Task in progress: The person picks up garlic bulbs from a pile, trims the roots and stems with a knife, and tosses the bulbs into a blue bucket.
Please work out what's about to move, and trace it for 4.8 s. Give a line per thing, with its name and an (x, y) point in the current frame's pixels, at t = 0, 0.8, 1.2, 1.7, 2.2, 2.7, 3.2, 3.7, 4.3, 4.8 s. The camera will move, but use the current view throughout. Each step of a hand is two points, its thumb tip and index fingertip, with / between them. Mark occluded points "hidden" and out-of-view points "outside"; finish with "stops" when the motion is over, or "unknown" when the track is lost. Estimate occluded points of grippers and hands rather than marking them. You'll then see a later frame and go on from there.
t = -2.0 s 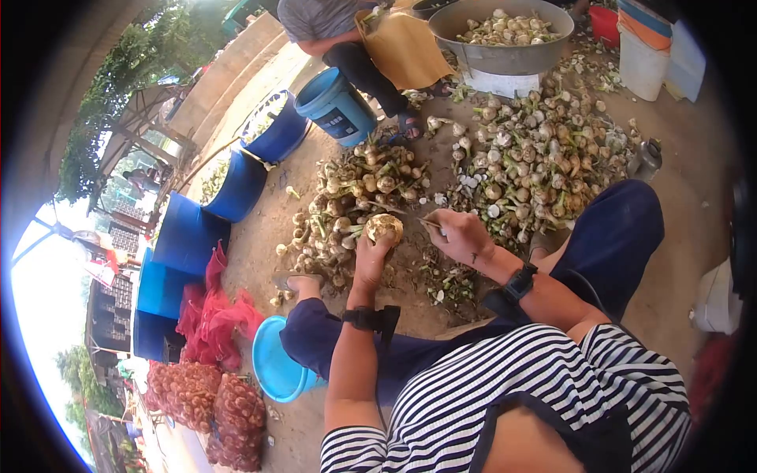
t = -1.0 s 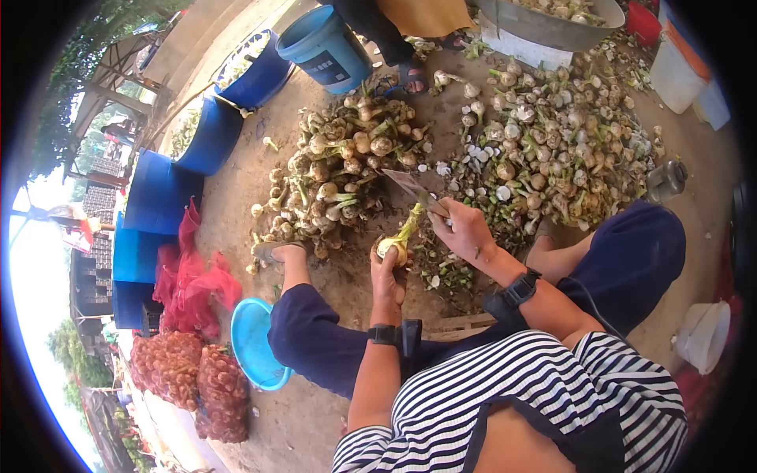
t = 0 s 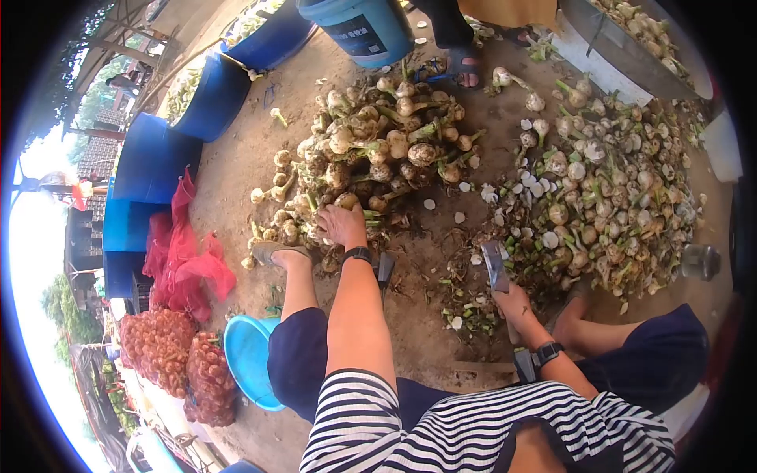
broad-bladed knife: (496, 267) (491, 256) (487, 283) (453, 331) (477, 291) (494, 271) (486, 281) (522, 257) (513, 249) (462, 317)
garlic bulb: (347, 203) (442, 264) (469, 285) (466, 314) (470, 340) (488, 311) (464, 319) hidden hidden hidden
garlic bulb: hidden hidden hidden hidden hidden hidden hidden hidden (466, 243) (463, 311)
left hand: (361, 204)/(332, 206) (450, 282)/(430, 251) (469, 306)/(467, 283) (477, 336)/(467, 306) (479, 357)/(468, 320) (495, 334)/(477, 291) (443, 312)/(453, 299) (531, 179)/(498, 129) (469, 256)/(461, 238) (482, 324)/(470, 301)
right hand: (496, 290)/(495, 290) (495, 288)/(499, 281) (502, 309)/(508, 302) (494, 336)/(497, 333) (509, 306)/(510, 303) (506, 316)/(515, 298) (508, 307)/(515, 300) (519, 288)/(520, 289) (511, 285)/(513, 277) (489, 330)/(497, 324)

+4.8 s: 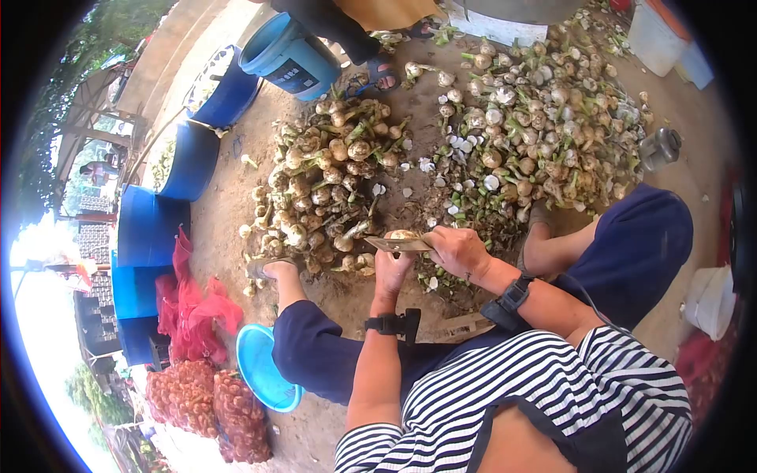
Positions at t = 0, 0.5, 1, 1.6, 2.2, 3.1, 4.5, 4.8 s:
broad-bladed knife: (399, 244) (435, 211) (456, 227) (451, 217) (415, 208) (456, 214) (417, 202) (437, 203)
garlic bulb: hidden hidden hidden (343, 242) (390, 221) (427, 258) (391, 256) (397, 251)
left hand: (416, 243)/(408, 234) (425, 262)/(398, 228) (395, 228)/(394, 215) (343, 229)/(339, 251) (402, 223)/(391, 212) (446, 282)/(426, 234) (386, 259)/(379, 242) (382, 244)/(391, 234)
right hand: (429, 250)/(432, 241) (450, 230)/(453, 222) (466, 242)/(470, 237) (456, 234)/(461, 234) (435, 227)/(438, 219) (468, 231)/(471, 227) (435, 224)/(441, 218) (459, 233)/(461, 227)

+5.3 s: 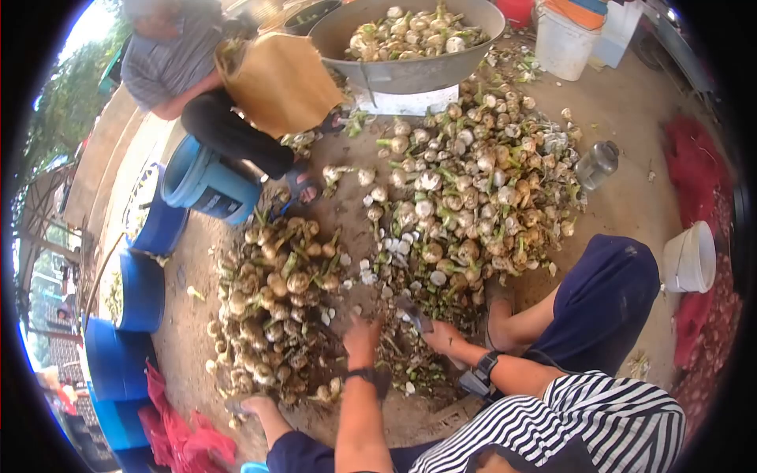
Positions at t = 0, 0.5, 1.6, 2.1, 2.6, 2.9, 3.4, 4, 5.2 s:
broad-bladed knife: (413, 315) (393, 313) (363, 362) (391, 338) (405, 325) (394, 319) (409, 311) (363, 387) (412, 343)
garlic bulb: hidden (355, 337) (362, 393) hidden hidden hidden hidden hidden hidden
garlic bulb: (337, 385) (337, 385) (337, 385) (337, 385) (339, 378) (370, 358) (369, 333) (363, 388) (343, 399)
left hand: (384, 317)/(345, 311) (366, 344)/(358, 330) (368, 390)/(357, 381) (419, 318)/(383, 290) (341, 384)/(330, 378) (363, 380)/(350, 379) (392, 334)/(368, 331) (378, 379)/(370, 369) (329, 384)/(335, 364)
right hand: (424, 337)/(429, 337) (407, 336)/(411, 328) (390, 373)/(390, 368) (423, 351)/(425, 344) (415, 343)/(421, 339) (405, 339)/(410, 331) (415, 332)/(419, 325) (394, 379)/(393, 374) (427, 357)/(432, 349)

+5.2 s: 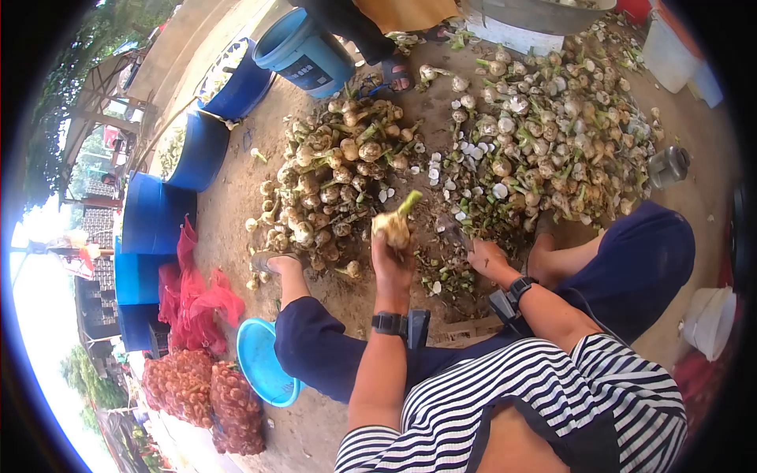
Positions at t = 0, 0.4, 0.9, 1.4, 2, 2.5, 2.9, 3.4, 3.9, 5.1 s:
broad-bladed knife: (459, 236) (461, 226) (441, 220) (408, 248) (414, 201) (444, 224) (457, 234) (426, 235) (443, 231) (449, 228)
garlic bulb: (352, 270) (352, 270) (387, 239) (412, 242) (390, 251) (506, 160) hidden hidden hidden hidden
left hand: (376, 229)/(388, 214) (405, 212)/(379, 188) (397, 241)/(382, 237) (429, 251)/(419, 242) (399, 253)/(389, 241) (485, 192)/(465, 157) (383, 234)/(373, 228) (318, 218)/(312, 217) (352, 227)/(340, 221) (357, 239)/(332, 238)
right hand: (468, 255)/(474, 251) (467, 248)/(469, 249) (447, 239)/(451, 234) (438, 254)/(438, 245) (435, 226)/(439, 218) (463, 254)/(468, 253) (460, 252)/(464, 254) (431, 256)/(438, 256) (444, 251)/(450, 251) (447, 246)/(453, 243)

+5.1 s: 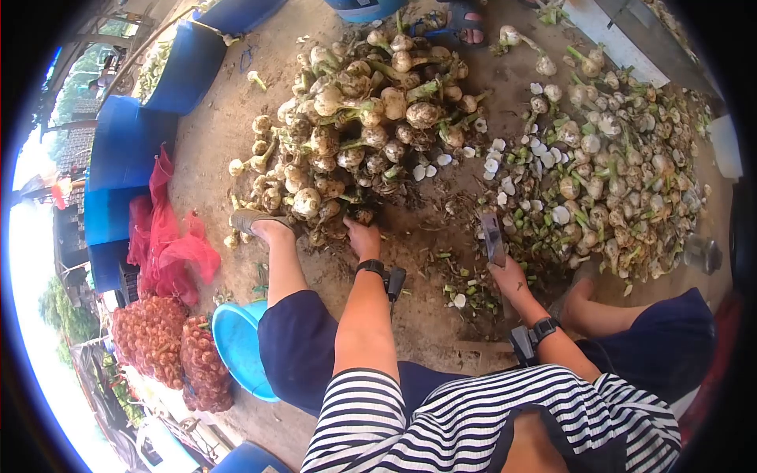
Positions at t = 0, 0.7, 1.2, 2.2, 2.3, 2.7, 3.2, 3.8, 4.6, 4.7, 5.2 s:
broad-bladed knife: (493, 239) (452, 287) (465, 318) (515, 263) (506, 261) (500, 246) (502, 238) (470, 294) (522, 256) (518, 263) (512, 266)
garlic bulb: (361, 215) (457, 276) (462, 307) (463, 311) (508, 269) hidden hidden hidden hidden hidden hidden
garlic bulb: hidden hidden hidden hidden hidden hidden (425, 215) (471, 293) (510, 350) (496, 330) (464, 308)
left hand: (375, 221)/(342, 212) (480, 293)/(464, 277) (481, 322)/(469, 302) (455, 308)/(462, 290) (517, 286)/(486, 237) (388, 184)/(393, 194) (433, 227)/(412, 210) (481, 302)/(477, 281) (519, 383)/(502, 317) (506, 355)/(489, 301) (461, 309)/(465, 290)
right hand: (487, 262)/(491, 256) (488, 301)/(491, 291) (497, 323)/(504, 317) (518, 289)/(521, 282) (511, 284)/(513, 276) (500, 272)/(502, 265) (500, 265)/(503, 262) (504, 311)/(510, 304) (525, 281)/(529, 274) (521, 289)/(526, 277) (517, 285)/(523, 281)

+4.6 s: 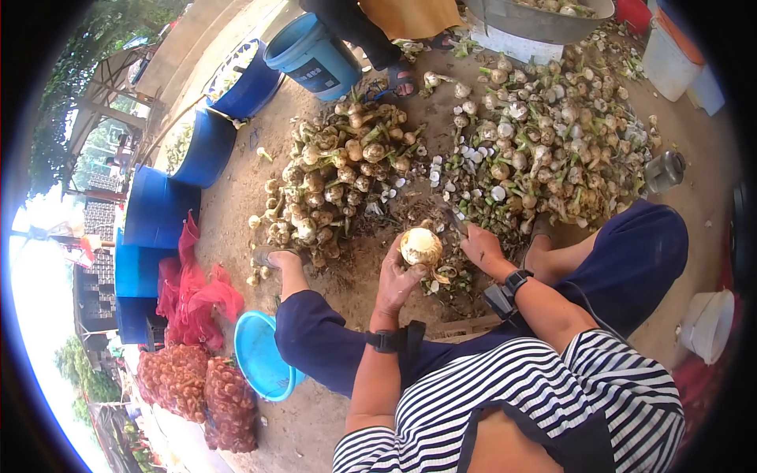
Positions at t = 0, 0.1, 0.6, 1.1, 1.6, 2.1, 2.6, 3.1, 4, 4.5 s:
broad-bladed knife: (457, 221) (445, 219) (452, 232) (450, 221) (451, 228) (413, 215) (414, 211) (415, 204) (454, 221) (426, 209)
garlic bulb: (420, 246) (412, 241) (395, 241) hidden hidden hidden hidden hidden hidden hidden
garlic bulb: hidden hidden hidden hidden hidden (405, 224) (431, 250) (397, 243) hidden hidden
left hand: (432, 265)/(411, 229) (427, 260)/(400, 222) (390, 238)/(394, 230) (383, 180)/(359, 179) (369, 209)/(352, 213) (412, 224)/(409, 221) (442, 263)/(437, 237) (402, 240)/(398, 234) (358, 207)/(355, 199) (405, 216)/(401, 210)
right hand: (466, 240)/(469, 235) (455, 238)/(458, 230) (462, 245)/(467, 242) (454, 239)/(458, 242) (453, 246)/(455, 249) (434, 231)/(437, 225) (469, 247)/(473, 243) (430, 225)/(434, 215) (450, 239)/(457, 240) (440, 226)/(443, 218)

